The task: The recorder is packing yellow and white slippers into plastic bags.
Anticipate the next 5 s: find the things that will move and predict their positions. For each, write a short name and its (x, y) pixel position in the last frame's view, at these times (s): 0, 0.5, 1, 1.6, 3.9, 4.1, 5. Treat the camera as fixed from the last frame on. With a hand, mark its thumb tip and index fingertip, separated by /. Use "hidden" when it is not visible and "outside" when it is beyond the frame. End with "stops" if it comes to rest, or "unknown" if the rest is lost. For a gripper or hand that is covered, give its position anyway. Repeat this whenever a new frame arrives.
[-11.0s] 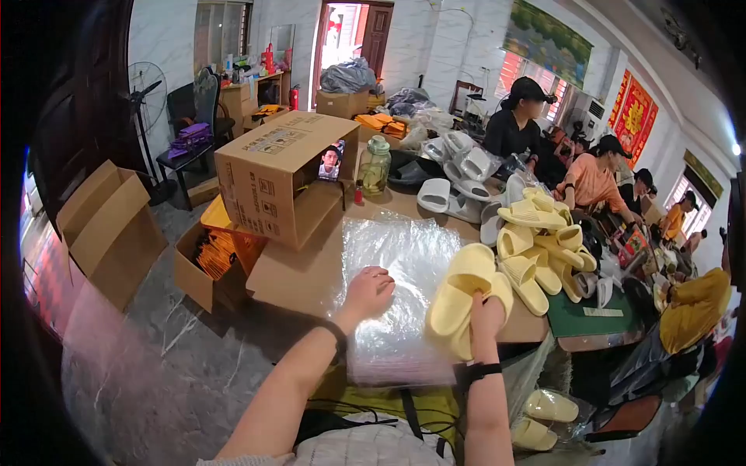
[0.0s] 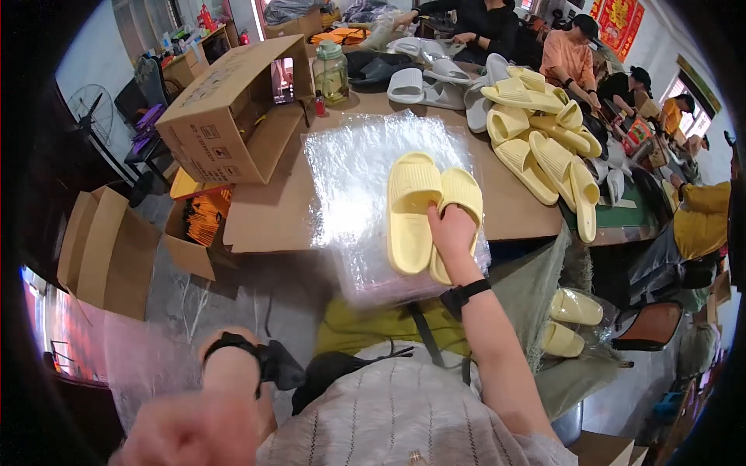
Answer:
pair of yellow slippers: (434, 216) (495, 221) (497, 268) (448, 262) (429, 205) (442, 214) hidden
clear plastic bag: (385, 198) (385, 198) (385, 198) (409, 195) (432, 210) (450, 221) hidden
right hand: (430, 203)/(443, 216) (507, 214)/(506, 230) (507, 270)/(507, 274) (443, 258)/(459, 273) (432, 200)/(443, 207) (448, 208)/(457, 216) (541, 337)/(553, 335)

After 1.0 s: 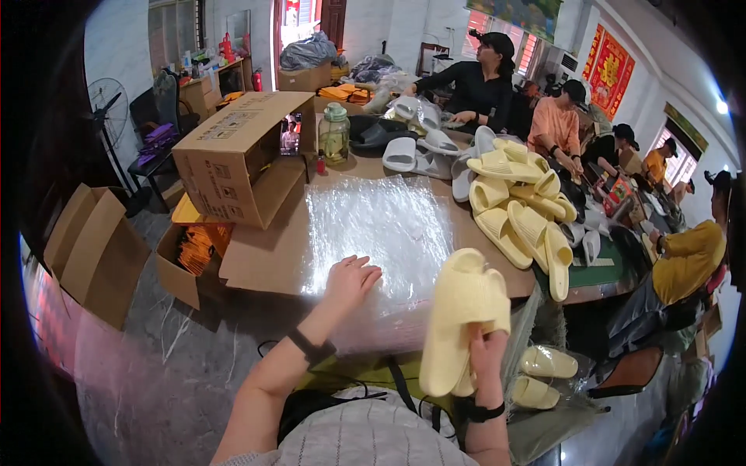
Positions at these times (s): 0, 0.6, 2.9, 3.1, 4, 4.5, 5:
pair of yellow slippers: (464, 320) (418, 315) (404, 263) (415, 272) hidden hidden hidden
clear plastic bag: (379, 254) (383, 254) (405, 268) (420, 278) hidden hidden hidden
yellow slipper: (558, 262) (558, 262) (558, 262) (558, 262) (558, 262) (558, 262) (556, 247)
left hand: (377, 276)/(377, 269) (401, 304)/(415, 288) (369, 275)/(367, 251) (364, 275)/(365, 244) (378, 264)/(369, 237) (373, 267)/(364, 239) (366, 267)/(357, 239)
right hand: (473, 322)/(474, 327) (413, 311)/(428, 325) (406, 258)/(416, 265) (421, 267)/(428, 273) (514, 387)/(526, 384) (558, 321)/(558, 325) (562, 270)/(567, 275)

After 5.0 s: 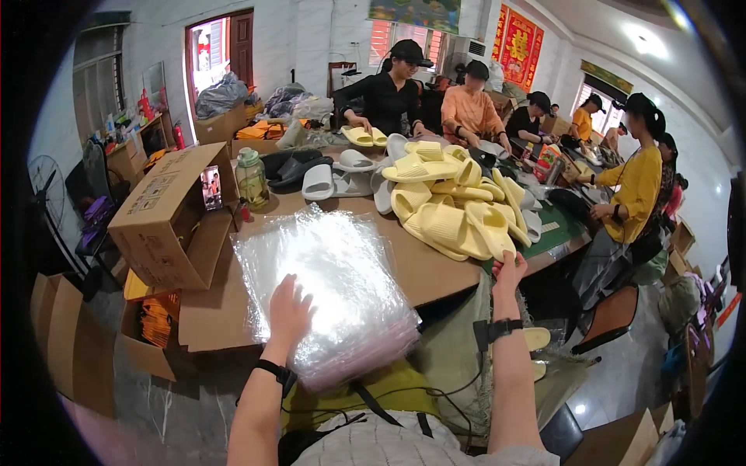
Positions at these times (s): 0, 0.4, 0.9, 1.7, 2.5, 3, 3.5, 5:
yellow slipper: (492, 231) (348, 284) (307, 313) (298, 320) (338, 318) (395, 323) (415, 328) (371, 376)
yellow slipper: (457, 228) (447, 223) (344, 283) (326, 285) (368, 290) (413, 292) (444, 307) (394, 336)
left hand: (310, 301)/(294, 277) (312, 298)/(296, 278) (309, 292)/(303, 281) (298, 297)/(290, 285) (323, 294)/(319, 288) (317, 315)/(309, 310) (340, 333)/(329, 300) (339, 319)/(343, 300)
right hand: (505, 250)/(513, 252) (495, 239)/(499, 236) (401, 291)/(412, 290) (340, 288)/(344, 287) (390, 292)/(399, 286) (434, 304)/(438, 303) (439, 321)/(443, 318) (388, 357)/(400, 354)

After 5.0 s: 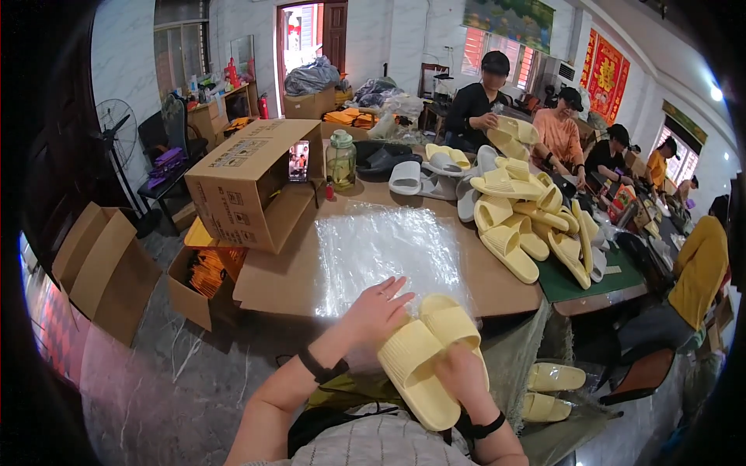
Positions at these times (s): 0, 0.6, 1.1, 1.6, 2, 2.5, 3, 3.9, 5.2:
yellow slipper: (417, 373) (396, 283) (399, 292) (399, 291) (400, 291) (516, 333) hidden hidden hidden
yellow slipper: (457, 338) (440, 276) (439, 288) (439, 278) (440, 279) (556, 328) hidden hidden hidden
clear plastic bag: (390, 274) (410, 298) (416, 298) (415, 296) (418, 299) (530, 341) hidden hidden hidden
left hand: (402, 311)/(410, 294) (416, 346)/(436, 330) (370, 281)/(367, 262) (374, 285)/(370, 266) (372, 284)/(362, 261) (369, 294)/(364, 277) (369, 284)/(363, 263) (359, 287)/(353, 265) (371, 289)/(363, 271)
right hand: (437, 359)/(449, 358) (415, 295)/(421, 288) (430, 400)/(420, 389) (411, 280)/(429, 282) (418, 280)/(426, 284) (542, 337)/(545, 336) (520, 399)/(522, 398) (519, 388)/(531, 392) (487, 264)/(502, 255)

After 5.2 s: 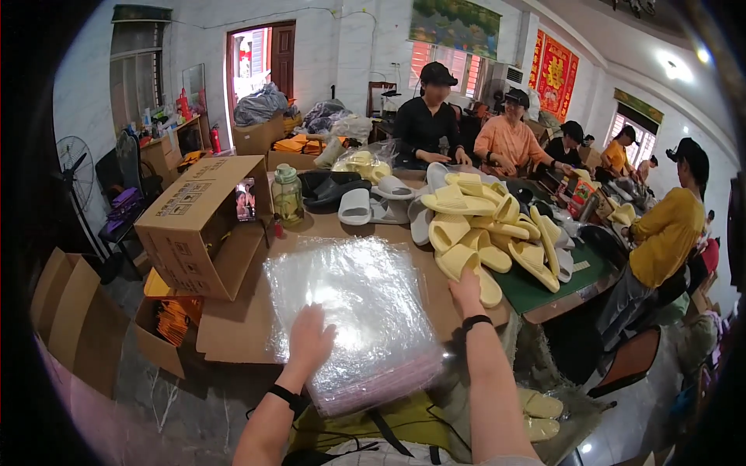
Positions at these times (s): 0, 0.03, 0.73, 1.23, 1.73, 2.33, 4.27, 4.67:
yellow slipper: (470, 274) (464, 278) (461, 306) (461, 306) (385, 284) (405, 289) (467, 346) (463, 350)
yellow slipper: (448, 232) (448, 232) (426, 257) (357, 318) (364, 317) (374, 312) (440, 368) (432, 373)
left hand: (332, 327)/(321, 309) (332, 327)/(321, 309) (333, 325)/(322, 307) (333, 324)/(321, 304) (334, 324)/(321, 304) (334, 326)/(324, 309) (366, 355)/(367, 333) (357, 345)/(362, 329)
right hand: (450, 283)/(465, 271) (449, 284)/(462, 275) (424, 287)/(432, 284) (380, 314)/(388, 308) (394, 296)/(395, 291) (391, 302)/(403, 303) (460, 364)/(464, 355) (450, 370)/(455, 365)

